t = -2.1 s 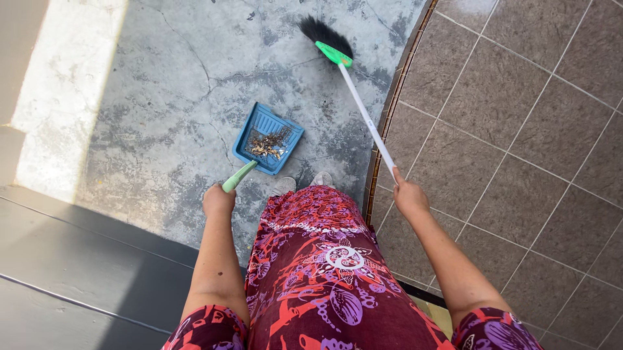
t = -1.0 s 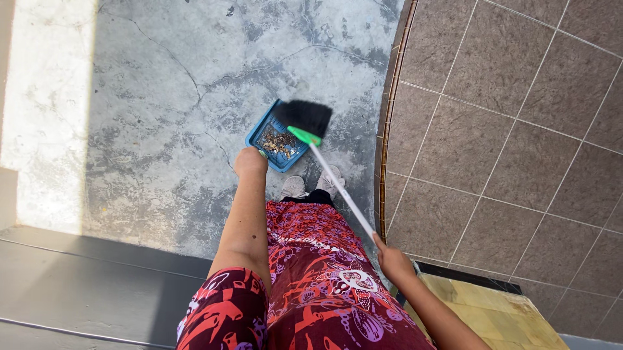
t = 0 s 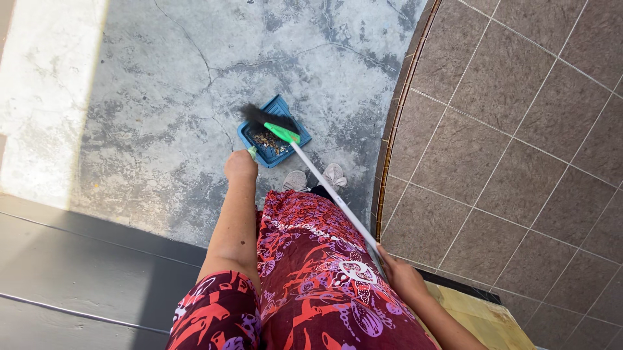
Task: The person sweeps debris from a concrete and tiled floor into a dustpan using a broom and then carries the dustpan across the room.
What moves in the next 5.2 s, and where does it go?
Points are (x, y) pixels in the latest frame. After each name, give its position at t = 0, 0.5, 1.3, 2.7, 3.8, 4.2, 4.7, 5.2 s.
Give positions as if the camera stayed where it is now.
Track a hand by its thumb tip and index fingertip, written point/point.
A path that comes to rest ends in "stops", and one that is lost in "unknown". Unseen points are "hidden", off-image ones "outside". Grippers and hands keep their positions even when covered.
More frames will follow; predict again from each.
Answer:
broom with black bristles, green head and white handle: (313, 170) (318, 165) (296, 186) (245, 179) (277, 239) (259, 229) (261, 268) (270, 262)
blue dustpan with light green handle: (272, 137) (250, 149) (230, 170) (215, 232) (216, 259) (216, 268) (216, 273) (220, 282)
left hand: (250, 163)/(246, 160) (232, 179)/(226, 176) (216, 200)/(212, 198) (216, 276)/(207, 276) (221, 294)/(215, 293) (221, 309)/(214, 309) (222, 315)/(218, 315) (228, 323)/(224, 323)
right hand: (384, 266)/(377, 244) (371, 243)/(367, 224) (366, 247)/(358, 229) (351, 226)/(337, 210) (364, 270)/(349, 254) (368, 271)/(351, 253) (372, 290)/(354, 275) (360, 275)/(344, 262)

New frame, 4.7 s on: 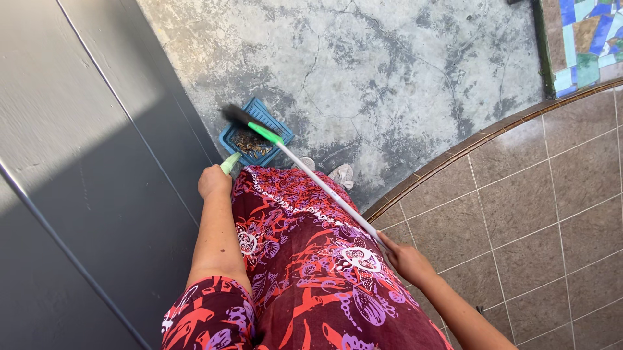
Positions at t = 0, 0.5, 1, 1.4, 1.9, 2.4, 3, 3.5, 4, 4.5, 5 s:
broom with black bristles, green head and white handle: (302, 166) (307, 170) (316, 147) (300, 170) (348, 124) (302, 169) (425, 134) (468, 121) (508, 93) (423, 114) (464, 78)
blue dustpan with light green handle: (253, 138) (248, 149) (245, 154) (245, 154) (241, 107) (218, 59) (272, 94) (336, 101) (381, 77) (386, 59) (388, 51)
left hand: (227, 176)/(220, 173) (224, 188)/(216, 185) (221, 197)/(213, 195) (220, 197)/(212, 194) (214, 176)/(203, 177) (200, 152)/(189, 153) (234, 158)/(222, 157) (296, 136)/(285, 129) (345, 103)/(336, 94) (359, 83)/(353, 74) (353, 73)/(346, 65)
right hand: (387, 253)/(380, 231) (381, 236)/(373, 218) (390, 226)/(381, 205) (396, 248)/(386, 227) (398, 212)/(396, 192) (366, 227)/(361, 211) (432, 190)/(437, 175) (461, 203)/(470, 187) (488, 178)/(498, 163) (450, 209)/(450, 190) (468, 184)/(473, 166)

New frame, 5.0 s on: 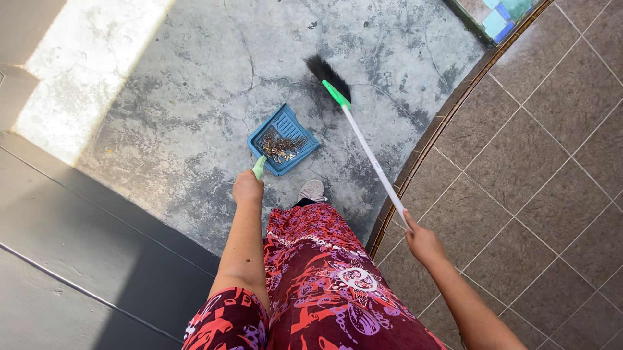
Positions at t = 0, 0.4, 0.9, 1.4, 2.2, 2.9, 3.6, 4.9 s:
broom with black bristles, green head and white handle: (357, 133) (330, 172) (332, 164) (328, 160) (347, 156) (443, 138) (540, 98) outside
blue dustpan with light green handle: (280, 144) (278, 143) (269, 149) (269, 149) (285, 151) (366, 133) (474, 63) outside
left hand: (259, 181)/(250, 177) (257, 177)/(249, 173) (250, 184)/(242, 181) (248, 188)/(238, 185) (268, 196)/(258, 198) (323, 185)/(317, 183) (422, 109)/(411, 110) outside
right hand: (407, 232)/(405, 210) (401, 270)/(396, 249) (387, 244)/(382, 225) (390, 259)/(387, 238) (398, 265)/(399, 241) (452, 253)/(462, 232) (536, 204)/(543, 191) outside

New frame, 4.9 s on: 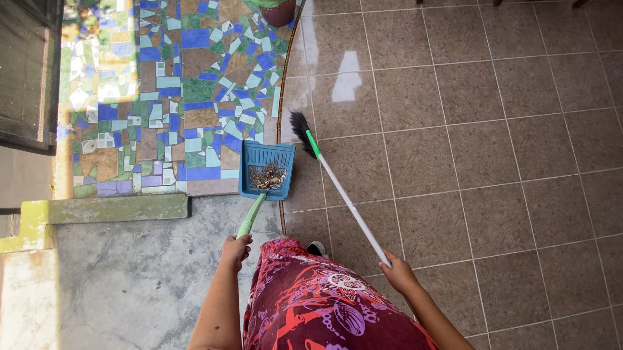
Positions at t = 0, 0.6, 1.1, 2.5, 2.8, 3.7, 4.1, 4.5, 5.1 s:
broom with black bristles, green head and white handle: (337, 185) (367, 109) (428, 46) outside outside outside outside outside outside
blue dustpan with light green handle: (266, 175) (301, 102) (340, 46) outside (363, 3) (387, 33) (434, 48) (480, 44) (519, 16)
left hand: (251, 234)/(247, 237) (285, 147)/(283, 154) (334, 85)/(332, 90) (391, 14)/(387, 26) (396, 20)/(393, 34) (421, 39)/(420, 51) (466, 48)/(465, 60) (513, 40)/(516, 48) (553, 11)/(556, 10)
right hand: (381, 264)/(384, 251) (402, 173)/(405, 164) (462, 102)/(463, 98) outside outside outside outside outside outside

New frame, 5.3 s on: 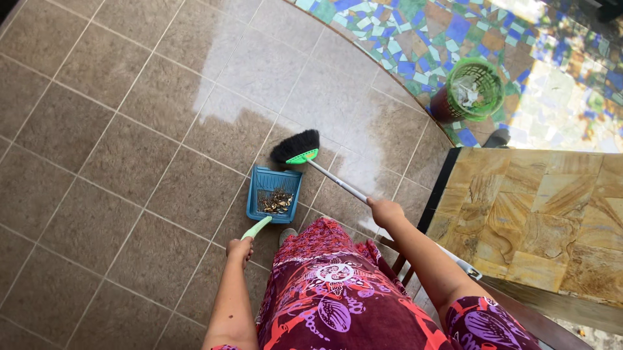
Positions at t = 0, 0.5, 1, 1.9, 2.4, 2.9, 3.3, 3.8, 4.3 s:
broom with black bristles, green head and white handle: (341, 183) (306, 221) (321, 189) (286, 167) (273, 192) (280, 203) (277, 204) (286, 220) (291, 220)
blue dustpan with light green handle: (273, 198) (242, 223) (234, 230) (239, 211) (243, 217) (234, 246) (238, 258) (239, 266) (248, 275)
left hand: (254, 235)/(253, 241) (238, 259)/(231, 262) (230, 271)/(221, 274) (248, 248)/(241, 256) (253, 252)/(248, 256) (247, 273)/(245, 277) (246, 289)/(243, 291) (247, 295)/(247, 297) (253, 309)/(254, 309)
right hand: (378, 207)/(368, 198) (373, 270)/(364, 250) (364, 249)/(365, 229) (360, 201)/(351, 186) (370, 212)/(355, 198) (333, 207)/(316, 201) (310, 205)/(302, 196) (316, 222)/(311, 213) (321, 218)/(320, 212)

